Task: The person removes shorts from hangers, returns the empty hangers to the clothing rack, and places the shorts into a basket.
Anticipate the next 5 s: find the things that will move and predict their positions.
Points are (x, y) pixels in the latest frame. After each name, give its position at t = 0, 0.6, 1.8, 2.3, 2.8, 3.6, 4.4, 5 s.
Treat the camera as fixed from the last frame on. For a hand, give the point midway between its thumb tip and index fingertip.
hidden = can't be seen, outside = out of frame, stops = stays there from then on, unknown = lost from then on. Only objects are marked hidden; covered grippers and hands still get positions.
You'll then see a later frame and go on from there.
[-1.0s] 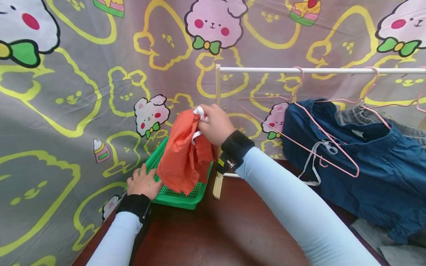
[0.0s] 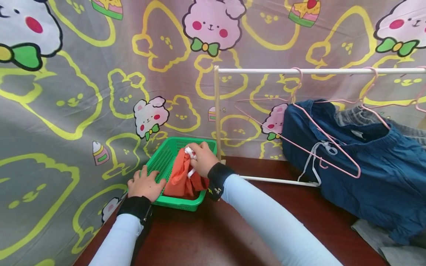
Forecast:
orange shorts with white drawstring: (185, 176) (182, 180) (194, 182) stops
right hand: (189, 153) (185, 174) (208, 170) (229, 175) (250, 181) (279, 187) (290, 189) (292, 190)

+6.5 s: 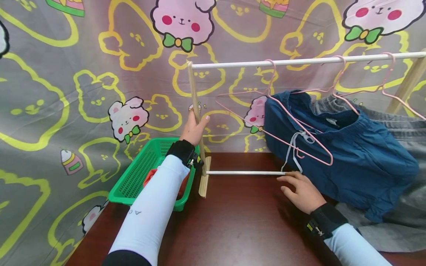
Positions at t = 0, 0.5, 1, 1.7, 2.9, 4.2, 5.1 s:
blue shorts with white drawstring: (341, 155) (341, 155) (341, 155) (341, 155) (341, 155) (332, 155) (331, 153)
right hand: (280, 184) (279, 184) (283, 184) (311, 179) (372, 119) stops

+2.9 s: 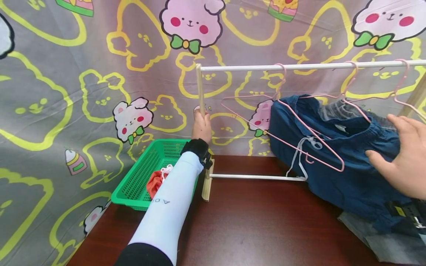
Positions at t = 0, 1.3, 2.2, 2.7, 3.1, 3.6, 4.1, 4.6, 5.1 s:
blue shorts with white drawstring: (346, 163) (341, 161) (340, 160) (344, 156) (344, 166) (337, 177) (327, 176) (318, 177) (314, 178)
pink wire hanger: (345, 105) (343, 105) (340, 104) (347, 98) (344, 107) (330, 121) (315, 129) (308, 132) (303, 136)
right hand: (385, 127) (380, 127) (383, 127) (398, 122) (396, 130) (386, 141) (369, 148) (358, 152) (352, 156)

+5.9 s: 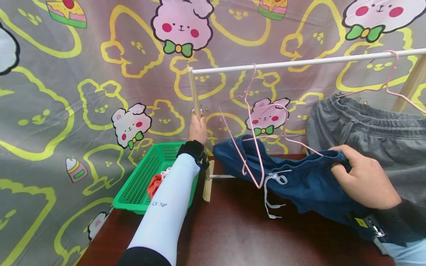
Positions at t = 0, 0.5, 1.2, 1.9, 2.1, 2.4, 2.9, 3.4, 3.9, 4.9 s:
blue shorts with white drawstring: (296, 180) (287, 183) (281, 185) (279, 184) (279, 185) (279, 184) (279, 186) (280, 188) (278, 191) (271, 194)
pink wire hanger: (285, 143) (275, 149) (272, 152) (270, 153) (270, 153) (269, 152) (269, 152) (269, 153) (268, 152) (256, 157)
left hand: (202, 115) (202, 114) (202, 116) (197, 117) (194, 118) (194, 123) (217, 146) (228, 152) (228, 160) (250, 158)
right hand: (333, 159) (321, 163) (317, 164) (314, 163) (315, 163) (314, 162) (314, 162) (314, 163) (312, 163) (301, 165)

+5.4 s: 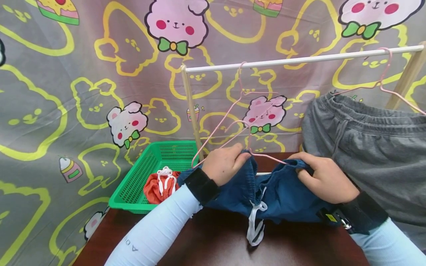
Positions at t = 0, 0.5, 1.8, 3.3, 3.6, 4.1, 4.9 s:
blue shorts with white drawstring: (264, 194) (260, 194) (249, 189) (242, 196) (234, 198) stops
pink wire hanger: (249, 156) (241, 154) (222, 149) (223, 150) (223, 150) (224, 152) (230, 158)
left hand: (245, 158) (238, 155) (214, 145) (216, 146) (218, 147) (220, 150) (225, 153)
right hand: (293, 164) (291, 167) (309, 164) (298, 178) (299, 179) (303, 166) (294, 168)

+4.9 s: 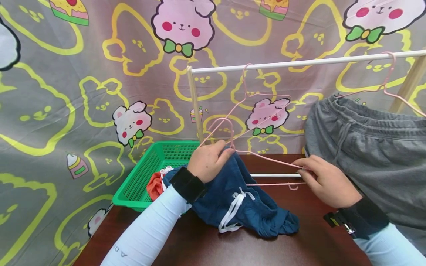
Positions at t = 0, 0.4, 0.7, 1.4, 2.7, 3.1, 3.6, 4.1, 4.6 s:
pink wire hanger: (233, 158) (234, 158) (236, 158) (251, 153) (270, 150) (283, 147) (301, 132) (308, 131) (310, 118)
left hand: (228, 153) (227, 154) (222, 157) (209, 163) (202, 170) (203, 167) stops
right hand: (296, 169) (301, 169) (303, 169) (324, 163) (343, 160) (351, 160) (360, 155) (370, 156) (381, 154)

